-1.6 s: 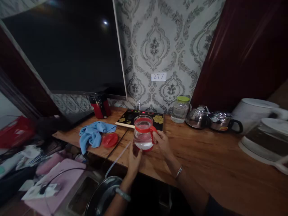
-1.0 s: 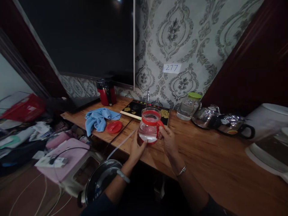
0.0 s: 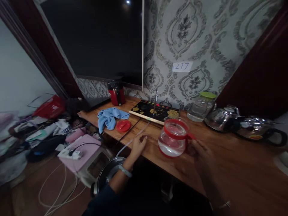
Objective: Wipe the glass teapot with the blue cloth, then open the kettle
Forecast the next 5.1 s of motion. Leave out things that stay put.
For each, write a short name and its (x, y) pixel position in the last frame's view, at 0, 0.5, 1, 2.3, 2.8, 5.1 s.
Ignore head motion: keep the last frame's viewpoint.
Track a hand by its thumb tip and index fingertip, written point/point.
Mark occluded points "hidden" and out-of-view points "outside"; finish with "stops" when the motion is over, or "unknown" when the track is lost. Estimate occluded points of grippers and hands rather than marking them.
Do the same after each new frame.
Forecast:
glass teapot with red handle: (173, 139) (183, 144) (193, 142) stops
red teapot lid: (123, 125) (125, 125) (127, 120) (194, 127) (200, 126) (200, 126)
left hand: (145, 137)/(148, 136) (123, 126)/(122, 125) (125, 120)/(123, 121) (186, 125)/(185, 124) (176, 123)/(176, 115) unknown
right hand: (191, 140)/(192, 149) (202, 148)/(201, 152) (205, 151)/(201, 149) (199, 152)/(193, 152) (199, 152)/(195, 149) (199, 155)/(198, 149)

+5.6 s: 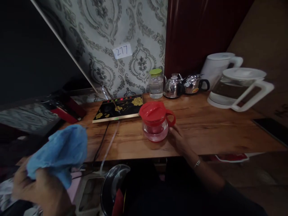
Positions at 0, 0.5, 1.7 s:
blue cloth: hidden (146, 133) (178, 130)
right hand: (168, 128)/(166, 123) (170, 129)/(167, 121) (161, 147)/(158, 133)

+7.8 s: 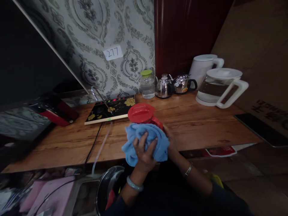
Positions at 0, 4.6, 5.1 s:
glass teapot with red handle: (145, 122) (157, 117) (176, 102)
red teapot lid: (141, 112) (154, 102) (176, 88)
right hand: (158, 131)/(154, 121) (165, 121)/(163, 115) (183, 108)/(180, 103)

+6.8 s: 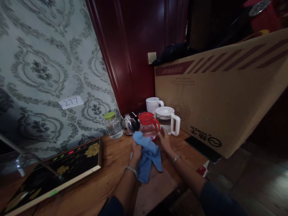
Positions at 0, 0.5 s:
blue cloth: (141, 164) (131, 187)
right hand: (158, 132)/(159, 126) (126, 182)/(126, 166)

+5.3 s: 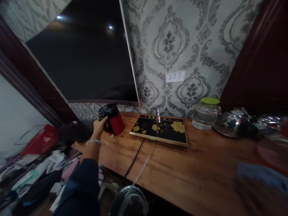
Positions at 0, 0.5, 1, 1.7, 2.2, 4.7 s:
red and black electric kettle: (113, 120) (106, 132) (125, 141) (172, 163) (182, 160) (184, 160)
black kettle lid: (108, 108) (100, 118) (122, 125) (170, 140) (179, 137) (117, 148)
left hand: (108, 117)/(105, 121) (96, 130)/(91, 136) unknown

